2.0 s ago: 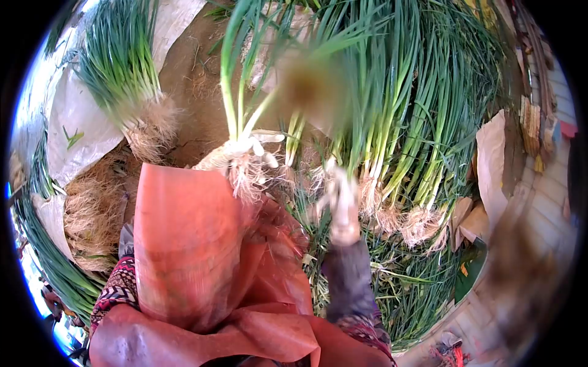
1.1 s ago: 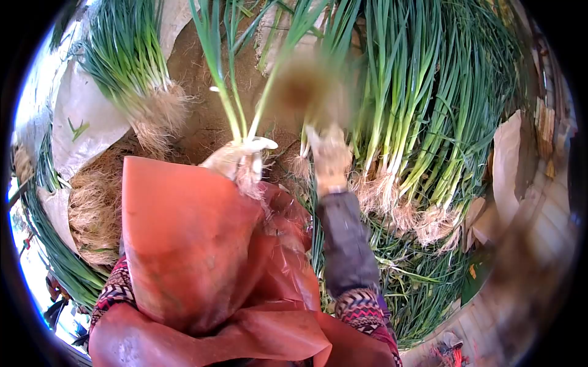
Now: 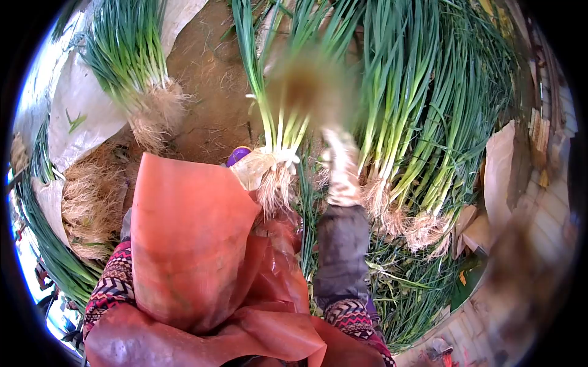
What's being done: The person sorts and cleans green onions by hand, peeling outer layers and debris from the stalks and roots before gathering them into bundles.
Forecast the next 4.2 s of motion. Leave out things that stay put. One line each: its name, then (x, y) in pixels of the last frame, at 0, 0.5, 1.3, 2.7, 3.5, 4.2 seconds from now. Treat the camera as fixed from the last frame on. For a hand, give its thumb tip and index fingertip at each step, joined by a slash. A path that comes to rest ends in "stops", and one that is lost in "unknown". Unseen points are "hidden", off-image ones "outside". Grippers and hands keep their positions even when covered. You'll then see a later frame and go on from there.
bunch of green onions: (282, 130) (280, 134) (280, 146) (301, 132) (270, 127) (285, 127)
left hand: (289, 154)/(294, 158) (280, 165)/(284, 170) (291, 188)/(296, 180) (310, 171)/(318, 164) (280, 163)/(290, 158) (289, 160)/(299, 167)
right hand: (333, 130)/(329, 129) (322, 123)/(303, 115) (300, 178)/(311, 154) (359, 140)/(371, 136) (326, 107)/(341, 114) (360, 147)/(344, 143)

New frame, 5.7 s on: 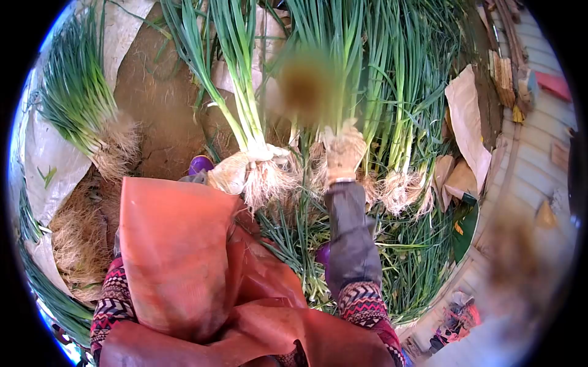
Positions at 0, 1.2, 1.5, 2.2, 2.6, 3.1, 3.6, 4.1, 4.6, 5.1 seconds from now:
bunch of green onions: (250, 117) (255, 123) (233, 122) (248, 125) (242, 122) (232, 121) (222, 121) (232, 128) (244, 130) (207, 118)
left hand: (266, 156)/(281, 152) (274, 162)/(286, 153) (254, 158)/(270, 148) (259, 156)/(272, 156) (251, 155)/(263, 151) (234, 149)/(250, 146) (224, 150)/(237, 156) (246, 166)/(259, 165) (256, 162)/(269, 159) (202, 157)/(235, 141)
right hand: (330, 132)/(339, 136) (318, 241)/(316, 244) (319, 140)/(332, 138) (301, 129)/(316, 108) (291, 157)/(287, 162) (289, 199)/(279, 183) (270, 207)/(266, 195) (260, 130)/(271, 137) (292, 192)/(294, 191) (296, 129)/(299, 136)

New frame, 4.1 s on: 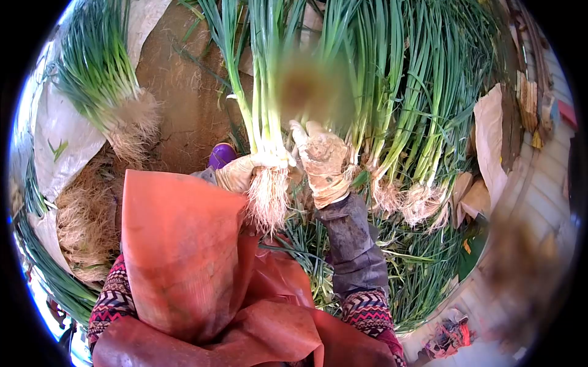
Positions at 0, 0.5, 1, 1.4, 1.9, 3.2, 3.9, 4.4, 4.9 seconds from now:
bunch of green onions: (266, 121) (279, 125) (242, 108) (268, 123) (258, 115) (263, 118) (345, 113) (299, 119) (242, 134)
left hand: (277, 163)/(290, 163) (288, 160)/(300, 158) (233, 150)/(269, 136) (272, 170)/(287, 170) (253, 153)/(267, 155) (234, 145)/(252, 155) (327, 174)/(347, 161) (305, 167)/(311, 169) (252, 179)/(267, 173)
right hand: (295, 126)/(304, 135) (315, 192)/(317, 191) (327, 128)/(329, 135) (295, 133)/(298, 129) (323, 226)/(330, 224) (275, 183)/(273, 169) (414, 158)/(426, 163) (334, 140)/(337, 128) (280, 148)/(287, 154)

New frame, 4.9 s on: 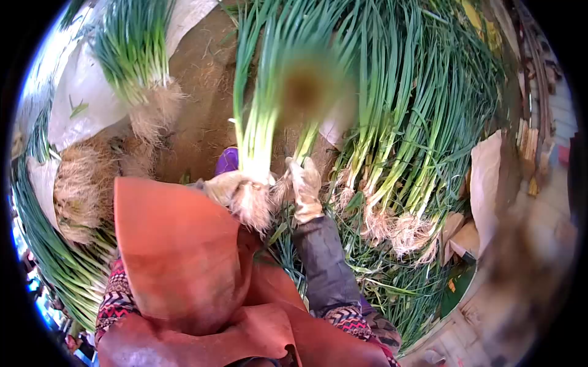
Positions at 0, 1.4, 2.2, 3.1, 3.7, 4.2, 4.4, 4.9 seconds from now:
bunch of green onions: hidden hidden hidden (337, 190) (330, 192) (316, 194) (328, 199) (347, 201)
right hand: (287, 160)/(292, 167) (270, 258)/(280, 257) (355, 168)/(368, 169) (366, 181)/(359, 173) (345, 201)/(336, 200) (388, 238)/(376, 227) (381, 243)/(371, 233) (342, 220)/(339, 215)

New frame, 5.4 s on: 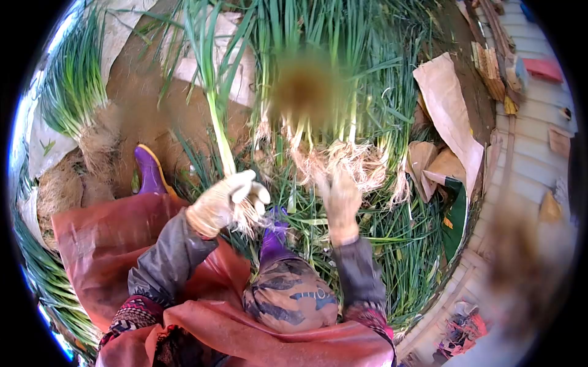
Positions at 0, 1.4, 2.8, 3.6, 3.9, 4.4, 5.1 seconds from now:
bunch of green onions: (221, 138) (239, 142) (264, 129) (271, 138) (258, 131) (248, 136) (272, 141)
left hand: (245, 173)/(245, 193) (266, 182)/(269, 179) (277, 148)/(280, 135) (279, 163)/(284, 155) (270, 166)/(283, 157) (258, 169)/(274, 159) (291, 172)/(292, 169)
right hand: (321, 179)/(333, 174) (282, 119)/(284, 120) (294, 121)/(297, 123) (305, 137)/(293, 140) (319, 131)/(311, 129) (324, 120)/(318, 122) (325, 147)/(323, 140)

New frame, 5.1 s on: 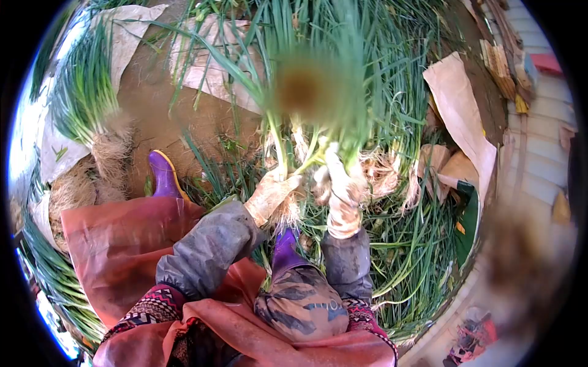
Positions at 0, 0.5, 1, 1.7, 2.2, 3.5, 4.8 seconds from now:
bunch of green onions: (281, 149) (315, 150) (267, 86) (221, 112) (266, 155) (229, 136) (251, 137)
left hand: (299, 179)/(301, 176) (316, 165)/(324, 162) (281, 122)/(295, 129) (252, 163)/(263, 148) (283, 194)/(289, 189) (239, 182)/(254, 167) (275, 172)/(280, 164)
right hand: (332, 154)/(331, 147) (307, 173)/(304, 156) (385, 205)/(410, 198) (375, 120)/(380, 128) (306, 120)/(308, 126) (280, 203)/(273, 196) (353, 196)/(353, 198)

